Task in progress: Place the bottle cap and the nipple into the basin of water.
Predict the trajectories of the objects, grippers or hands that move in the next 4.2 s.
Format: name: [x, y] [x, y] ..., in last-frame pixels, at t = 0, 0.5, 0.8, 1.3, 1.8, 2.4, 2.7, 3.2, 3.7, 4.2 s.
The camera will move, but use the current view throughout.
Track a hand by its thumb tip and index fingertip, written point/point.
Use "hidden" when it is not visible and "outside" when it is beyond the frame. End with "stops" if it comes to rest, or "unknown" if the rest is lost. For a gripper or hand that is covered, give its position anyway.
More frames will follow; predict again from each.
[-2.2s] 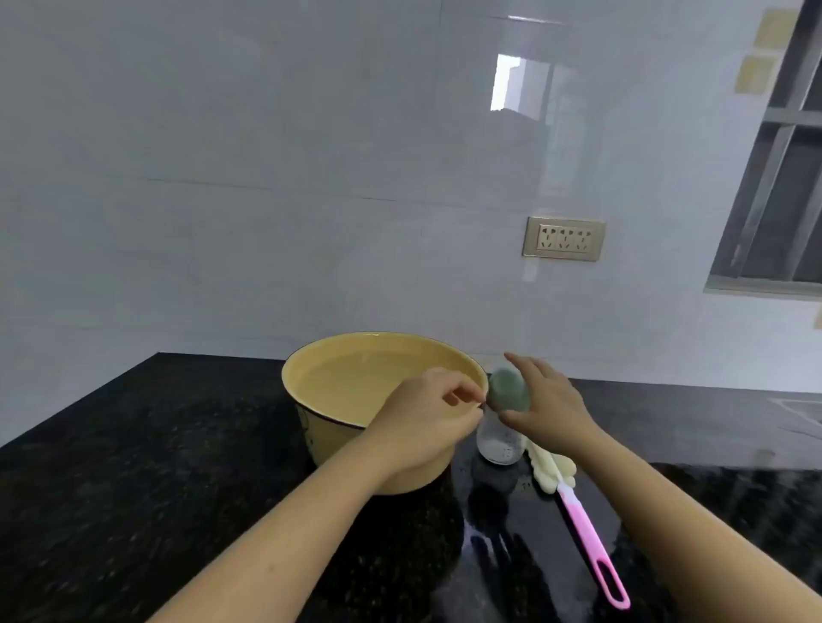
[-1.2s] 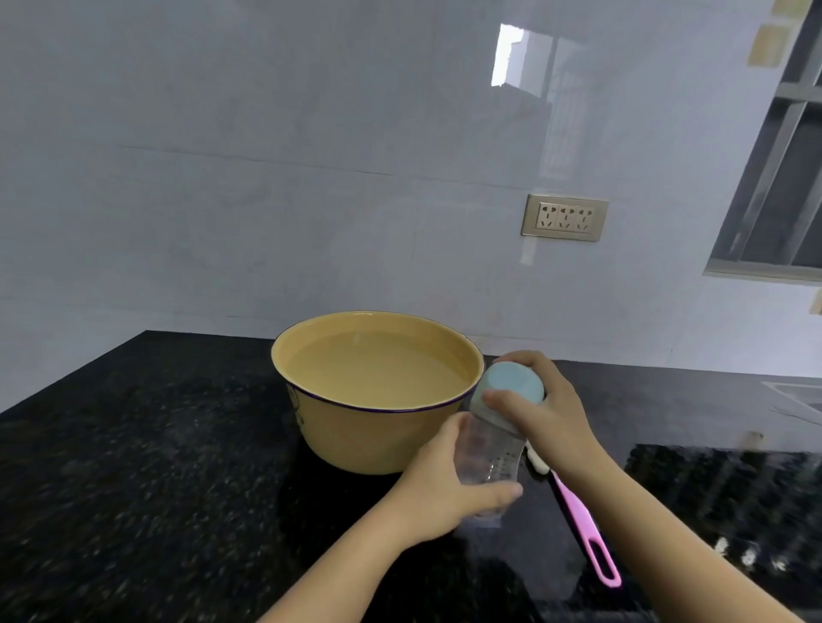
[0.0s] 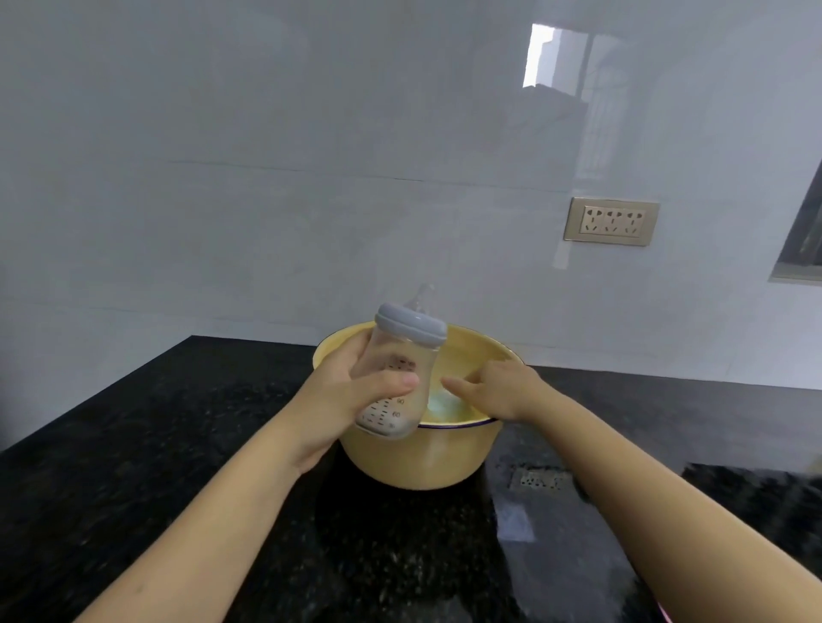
clear baby bottle body: [396, 385] [407, 387] [408, 408] [401, 459] [406, 483] [415, 503] [401, 496] [400, 479] [424, 460] [368, 425]
gray bottle screw ring: [411, 324] [434, 337] [439, 349] [438, 394] [450, 429] [467, 440] [503, 365] [491, 375] [479, 385] [468, 395]
clear silicone nipple: [420, 299] [457, 319] [464, 332] [456, 373] [477, 407] [490, 422] [457, 412] [446, 398] [452, 386] [459, 366]
left hand: [417, 382]/[423, 336] [438, 393]/[444, 348] [436, 409]/[459, 377] [428, 461]/[449, 418] [440, 500]/[451, 432] [446, 512]/[475, 440] [415, 490]/[460, 475] [429, 485]/[443, 420] [464, 466]/[451, 405] [403, 435]/[400, 382]
right hand: [443, 374]/[483, 407] [430, 328]/[433, 354] [424, 341]/[435, 361] [461, 373]/[429, 358] [448, 413]/[438, 376] [469, 455]/[436, 407] [503, 394]/[478, 331] [463, 360]/[438, 369] [456, 354]/[435, 380] [463, 359]/[463, 354]

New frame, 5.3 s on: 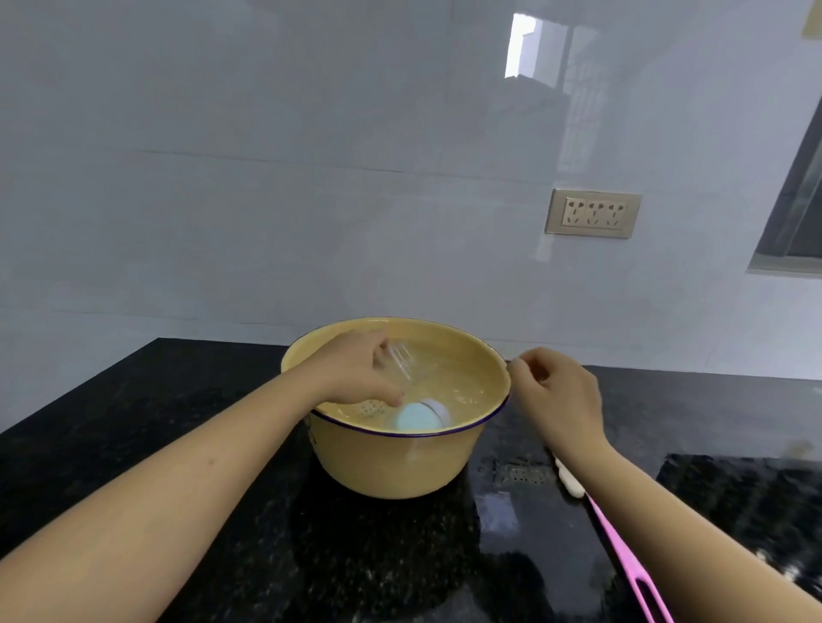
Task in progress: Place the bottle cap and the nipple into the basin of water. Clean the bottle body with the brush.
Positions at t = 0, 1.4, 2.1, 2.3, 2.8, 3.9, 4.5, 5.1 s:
clear baby bottle body: [383, 376] [386, 398] [385, 359] [389, 368] [392, 359] [362, 360] [365, 369] [357, 352]
pink-handled sponge bottle brush: [614, 540] [596, 429] [596, 439] [445, 354] [446, 354] [516, 395] [469, 343] [459, 314]
left hand: [405, 400]/[394, 359] [375, 422]/[382, 382] [410, 350]/[406, 348] [415, 381]/[415, 335] [346, 361]/[399, 346] [370, 376]/[344, 373] [375, 385]/[361, 367] [379, 361]/[367, 328]
right hand: [521, 361]/[513, 379] [463, 356]/[439, 354] [471, 362]/[445, 362] [473, 361]/[448, 360] [475, 358]/[449, 362] [446, 370]/[439, 327] [479, 342]/[489, 341] [451, 317]/[443, 305]

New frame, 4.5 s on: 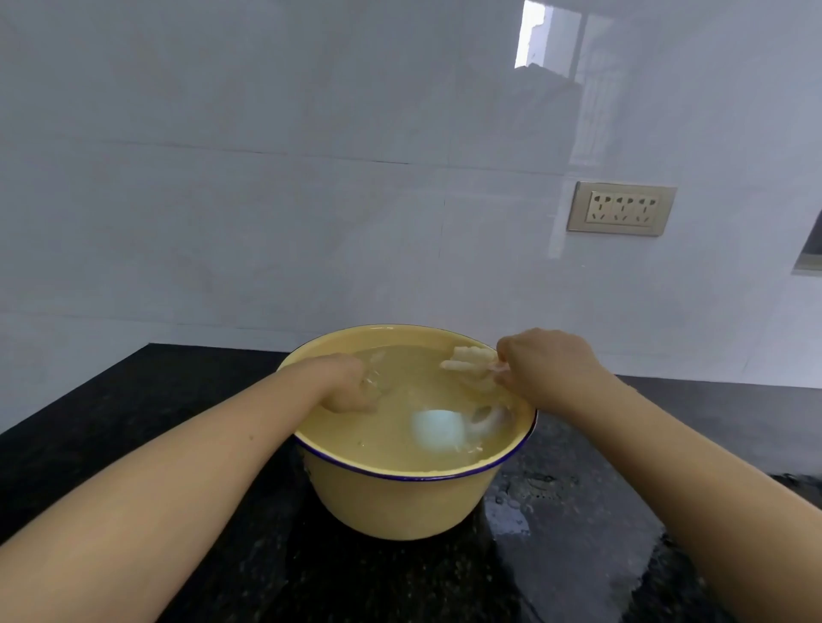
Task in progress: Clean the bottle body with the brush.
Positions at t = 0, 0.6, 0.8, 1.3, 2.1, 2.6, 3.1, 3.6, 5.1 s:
clear baby bottle body: [367, 383] [359, 366] [358, 368] [366, 390] [359, 407] [362, 399] [364, 399] [362, 392] [370, 396]
pink-handled sponge bottle brush: [488, 364] [481, 333] [470, 340] [442, 383] [411, 399] [405, 389] [415, 414] [411, 374] [430, 400]
left hand: [378, 402]/[364, 380] [383, 379]/[370, 339] [384, 385]/[373, 335] [372, 417]/[378, 372] [354, 437]/[383, 396] [364, 431]/[382, 392] [363, 428]/[387, 384] [370, 424]/[390, 382] [372, 425]/[394, 374]
right hand: [496, 356]/[508, 354] [466, 329]/[456, 315] [453, 339]/[438, 327] [420, 384]/[394, 359] [399, 404]/[414, 377] [411, 379]/[460, 391] [403, 412]/[438, 412] [408, 367]/[408, 364] [412, 403]/[383, 392]

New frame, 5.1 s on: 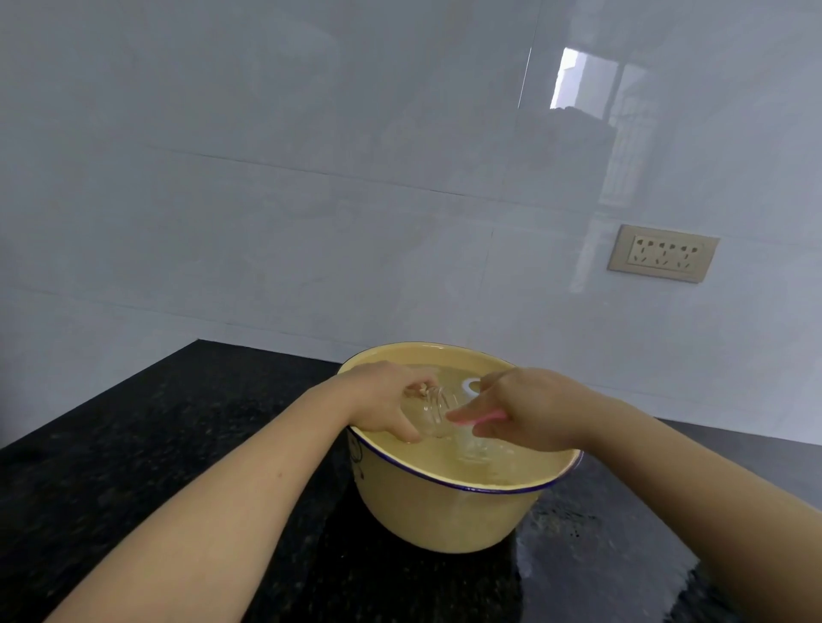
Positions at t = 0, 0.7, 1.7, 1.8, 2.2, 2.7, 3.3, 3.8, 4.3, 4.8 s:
clear baby bottle body: [420, 410] [418, 409] [419, 403] [416, 402] [415, 417] [434, 416] [439, 389] [455, 405] [423, 419] [417, 417]
pink-handled sponge bottle brush: [480, 419] [460, 400] [505, 398] [518, 394] [526, 414] [522, 401] [516, 399] [490, 388] [500, 422] [493, 406]
left hand: [421, 437]/[442, 391] [420, 436]/[443, 386] [424, 433]/[438, 386] [425, 434]/[433, 392] [419, 442]/[421, 409] [410, 432]/[440, 395] [382, 408]/[418, 375] [416, 390]/[448, 383] [445, 430]/[419, 424] [459, 400]/[445, 415]
right hand: [464, 420]/[434, 406] [459, 401]/[427, 378] [506, 403]/[479, 385] [522, 399]/[499, 384] [507, 409]/[522, 409] [531, 394]/[502, 378] [523, 389]/[500, 380] [488, 376]/[487, 383] [512, 415]/[482, 398] [496, 398]/[469, 376]

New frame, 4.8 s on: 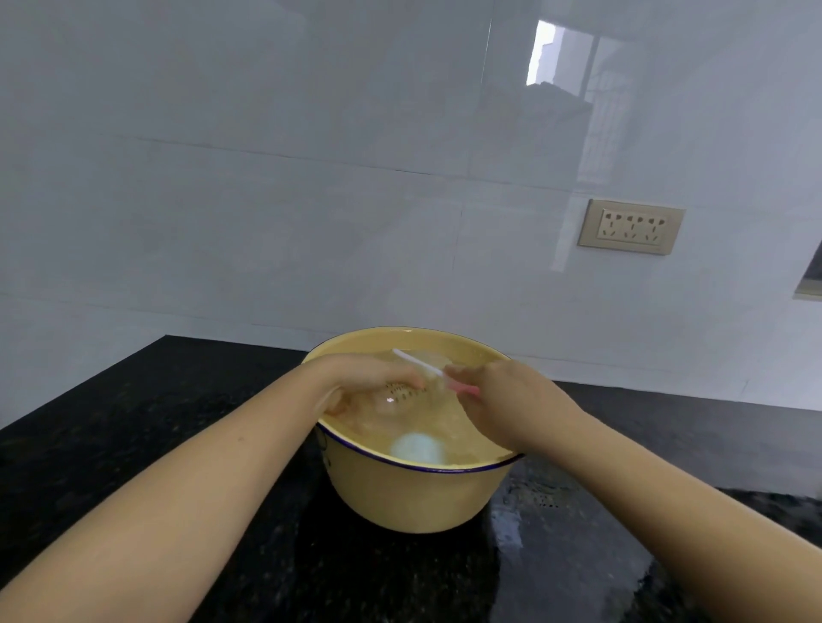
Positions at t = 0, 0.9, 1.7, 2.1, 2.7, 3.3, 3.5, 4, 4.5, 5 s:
clear baby bottle body: [385, 402] [396, 357] [421, 366] [413, 347] [388, 348] [404, 355] [414, 361] [393, 358] [416, 350] [411, 350]
pink-handled sponge bottle brush: [460, 387] [493, 363] [485, 363] [498, 377] [486, 364] [433, 339] [431, 311] [413, 357] [443, 301] [466, 353]
left hand: [427, 383]/[413, 399] [422, 335]/[394, 340] [433, 349]/[449, 346] [430, 350]/[413, 319] [414, 330]/[381, 329] [404, 334]/[419, 336] [399, 309]/[427, 336] [354, 321]/[403, 332] [393, 288]/[445, 334] [411, 307]/[433, 333]
right hand: [462, 378]/[436, 358] [487, 350]/[461, 348] [465, 337]/[464, 358] [483, 362]/[454, 347] [486, 358]/[467, 335] [502, 408]/[440, 343] [488, 348]/[433, 287] [478, 438]/[421, 367] [482, 343]/[451, 281] [469, 364]/[445, 311]

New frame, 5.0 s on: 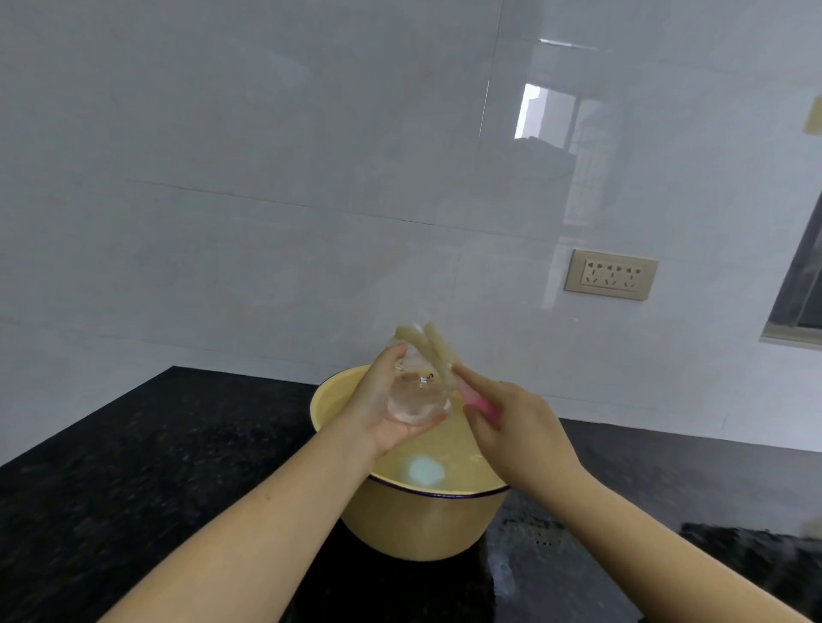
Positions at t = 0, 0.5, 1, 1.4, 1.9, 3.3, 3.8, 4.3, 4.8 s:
clear baby bottle body: [416, 385] [406, 391] [421, 390] [400, 395] [406, 388] [408, 367] [395, 359] [381, 354] [404, 355]
pink-handled sponge bottle brush: [466, 389] [453, 400] [452, 372] [442, 395] [446, 385] [456, 414] [486, 434] [490, 447] [490, 443]
left hand: [417, 347]/[436, 371] [414, 356]/[428, 366] [431, 348]/[443, 367] [398, 356]/[417, 369] [403, 350]/[421, 381] [418, 338]/[425, 353] [402, 329]/[402, 338] [391, 328]/[377, 322] [413, 330]/[402, 336]
right hand: [469, 399]/[448, 351] [455, 402]/[429, 353] [458, 381]/[443, 337] [438, 395]/[419, 352] [443, 382]/[423, 336] [452, 415]/[424, 372] [463, 419]/[441, 394] [469, 433]/[434, 406] [470, 424]/[442, 405]

